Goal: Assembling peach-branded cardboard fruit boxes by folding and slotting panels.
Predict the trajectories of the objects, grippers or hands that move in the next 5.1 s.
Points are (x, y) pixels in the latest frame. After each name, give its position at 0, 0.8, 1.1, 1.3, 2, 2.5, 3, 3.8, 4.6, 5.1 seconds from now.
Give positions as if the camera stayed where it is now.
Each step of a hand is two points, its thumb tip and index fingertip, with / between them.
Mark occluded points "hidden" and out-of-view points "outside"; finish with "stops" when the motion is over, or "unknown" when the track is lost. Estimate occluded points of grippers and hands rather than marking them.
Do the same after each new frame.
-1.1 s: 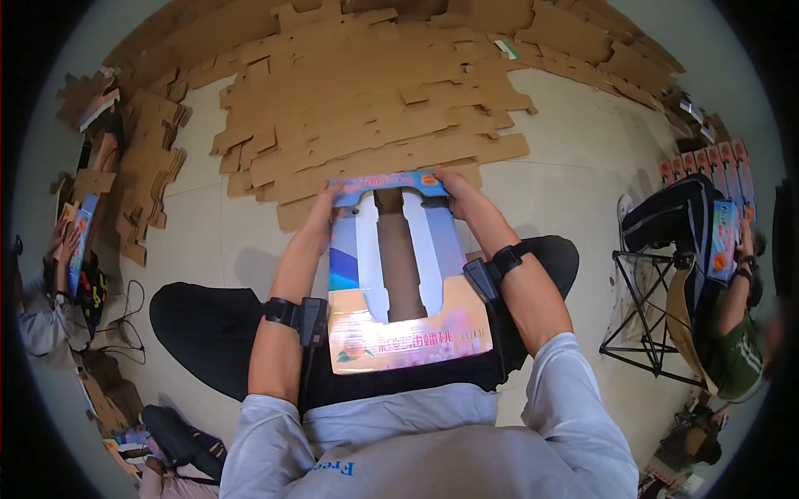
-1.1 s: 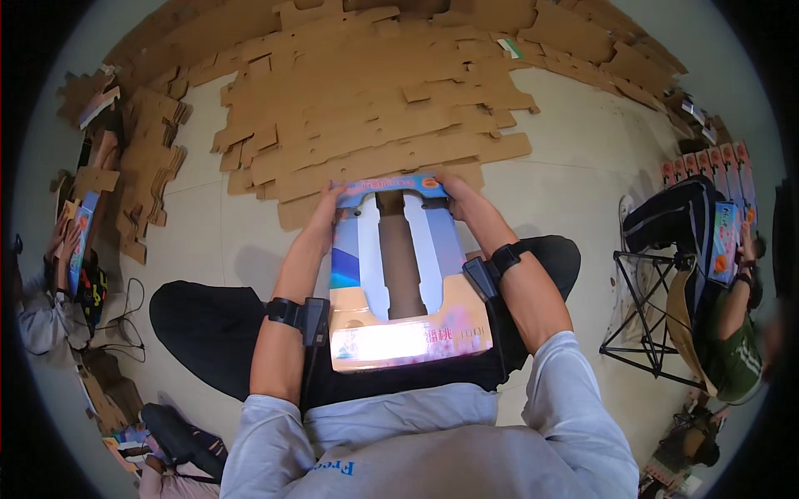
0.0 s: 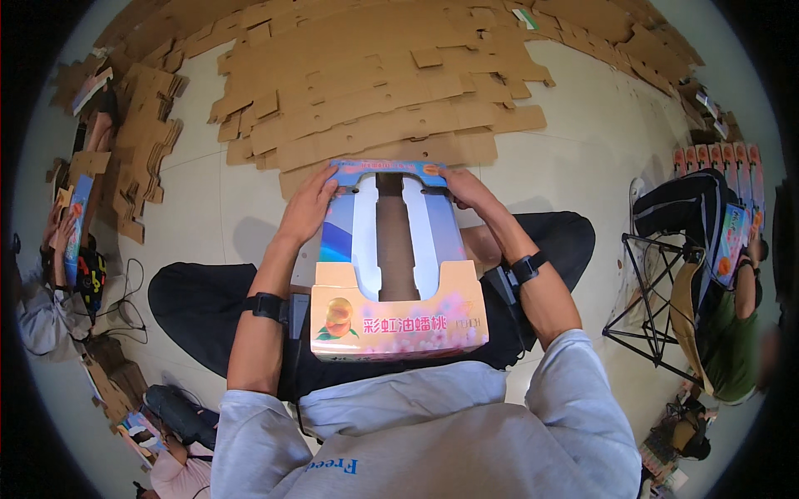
colorful peach-printed fruit box: (396, 256) (412, 255) (395, 256) (394, 257) (390, 243) (384, 223) (383, 225) (529, 137) (606, 136) (606, 136)
left hand: (333, 182)/(332, 166) (351, 183)/(357, 165) (337, 198)/(343, 175) (336, 208)/(342, 185) (366, 241)/(365, 210) (369, 231)/(358, 184) (369, 232)/(362, 188) (295, 417)/(297, 418) (287, 407)/(288, 408) (255, 398)/(256, 398)
right hand: (440, 167)/(443, 185) (443, 193)/(445, 199) (434, 186)/(440, 180) (437, 196)/(441, 181) (440, 259)/(450, 233) (392, 219)/(420, 168) (399, 221)/(419, 175) (566, 170)/(553, 168) (506, 180)/(498, 177) (492, 180)/(484, 179)

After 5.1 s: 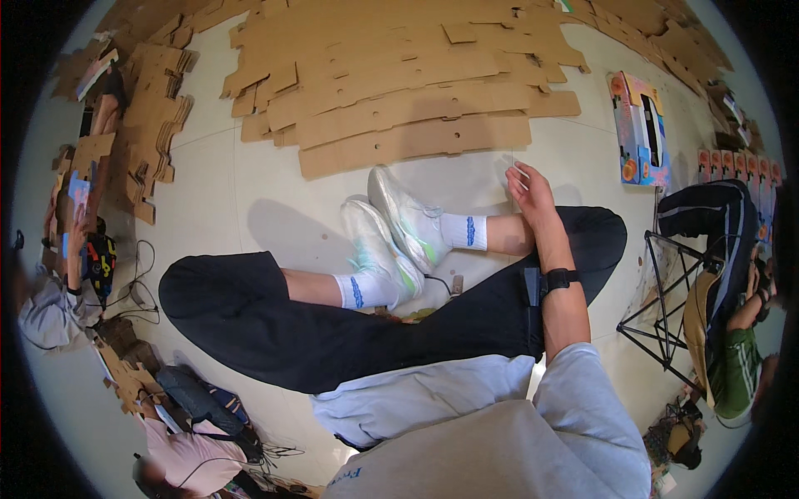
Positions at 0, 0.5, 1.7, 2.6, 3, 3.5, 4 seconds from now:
flat brown die-cut cardboard box blank: hidden hidden (353, 34) (398, 227) (411, 225) stops
left hand: (271, 385)/(271, 385) (187, 353)/(191, 347) (255, 342)/(250, 337) (322, 306)/(333, 256) (338, 322)/(374, 298) (332, 320)/(340, 301) (364, 315)/(382, 286)
right hand: (522, 164)/(513, 162) (461, 166)/(451, 162) (384, 48)/(377, 51) (515, 254)/(523, 202) (550, 273)/(549, 269) (574, 241)/(582, 219) (477, 279)/(476, 273)

